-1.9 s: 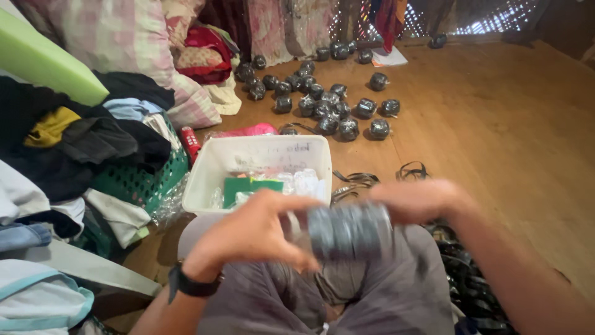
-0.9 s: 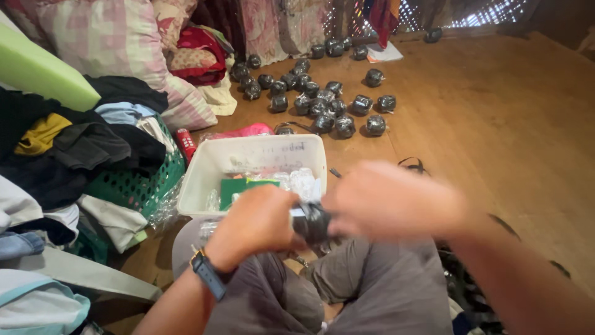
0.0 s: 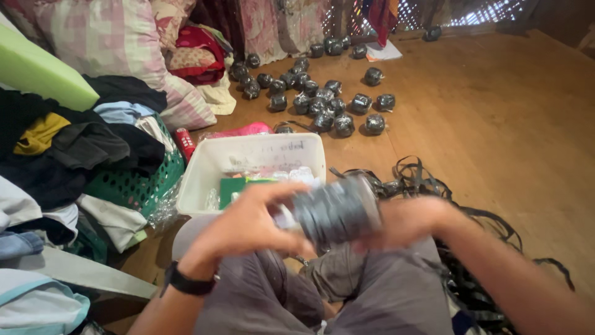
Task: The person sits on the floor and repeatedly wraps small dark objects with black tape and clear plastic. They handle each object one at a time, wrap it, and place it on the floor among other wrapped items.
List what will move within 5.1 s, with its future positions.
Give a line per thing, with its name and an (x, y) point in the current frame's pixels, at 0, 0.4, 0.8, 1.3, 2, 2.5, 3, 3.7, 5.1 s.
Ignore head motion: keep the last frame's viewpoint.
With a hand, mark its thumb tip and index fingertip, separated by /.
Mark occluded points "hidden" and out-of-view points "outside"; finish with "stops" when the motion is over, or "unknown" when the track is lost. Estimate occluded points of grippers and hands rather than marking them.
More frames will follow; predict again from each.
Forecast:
clear glass bottle: (290, 219) (274, 198) (299, 239) (306, 225) (338, 263) (314, 243) (319, 252) (245, 208) (317, 173)
wound ball of black plastic strip: (335, 212) (306, 187) (337, 237) (323, 186) (343, 217) (318, 194) (319, 207) (226, 167) (285, 140)
left hand: (306, 252)/(311, 198) (302, 223)/(286, 176) (315, 272)/(316, 216) (322, 221)/(310, 188) (322, 221)/(376, 250) (295, 176)/(322, 180) (310, 181)/(321, 177) (202, 149)/(215, 144) (267, 128)/(273, 127)
right hand: (355, 252)/(353, 246) (368, 272)/(386, 257) (364, 210)/(365, 203) (347, 183)/(355, 182) (388, 207)/(320, 178) (331, 172)/(322, 186) (326, 185)/(326, 194) (510, 136)/(516, 141) (339, 195)/(337, 178)

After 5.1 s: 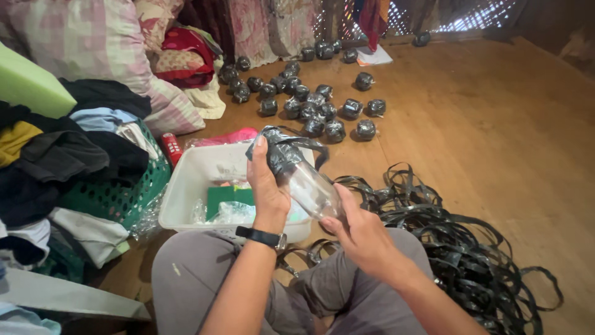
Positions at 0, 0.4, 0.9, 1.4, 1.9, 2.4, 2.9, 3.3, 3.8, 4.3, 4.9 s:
clear glass bottle: (311, 189) (320, 196) (352, 176) (335, 200) hidden hidden hidden (341, 219) stops
wound ball of black plastic strip: (277, 154) (263, 142) (272, 162) (277, 169) (291, 176) (315, 199) (316, 223) (277, 191) (328, 237) (253, 170) (297, 212)
left hand: (258, 141)/(264, 139) (238, 130)/(256, 125) (249, 150)/(262, 146) (254, 158)/(268, 154) (272, 165)/(284, 161) (317, 234)/(279, 165) (288, 233)/(300, 175) (261, 191)/(275, 166) (314, 232)/(327, 194) (242, 171)/(247, 150) (281, 209)/(285, 164)
right hand: (334, 213)/(333, 194) (370, 206)/(342, 223) (368, 183)/(373, 174) (345, 207)/(347, 193) (325, 182)/(326, 131) (332, 200)/(321, 164) (347, 229)/(340, 194) (346, 238)/(346, 233) (318, 227)/(309, 208) (310, 237)/(313, 236) (314, 158)/(314, 148)

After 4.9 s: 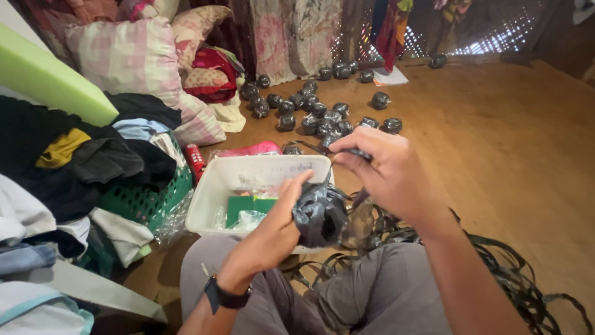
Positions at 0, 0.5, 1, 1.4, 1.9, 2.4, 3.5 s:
wound ball of black plastic strip: (320, 214) (289, 166) (316, 204) (332, 226) (342, 191) (321, 218) (324, 209)
left hand: (304, 211)/(309, 169) (276, 164)/(272, 144) (303, 206)/(294, 168) (323, 233)/(321, 181) (303, 219)/(319, 209) (321, 215)/(323, 196) (313, 203)/(328, 196)
right hand: (339, 164)/(339, 155) (302, 259)/(297, 247) (359, 158)/(343, 159) (344, 186)/(326, 189) (360, 186)/(354, 164) (341, 227)/(333, 208) (349, 214)/(337, 194)

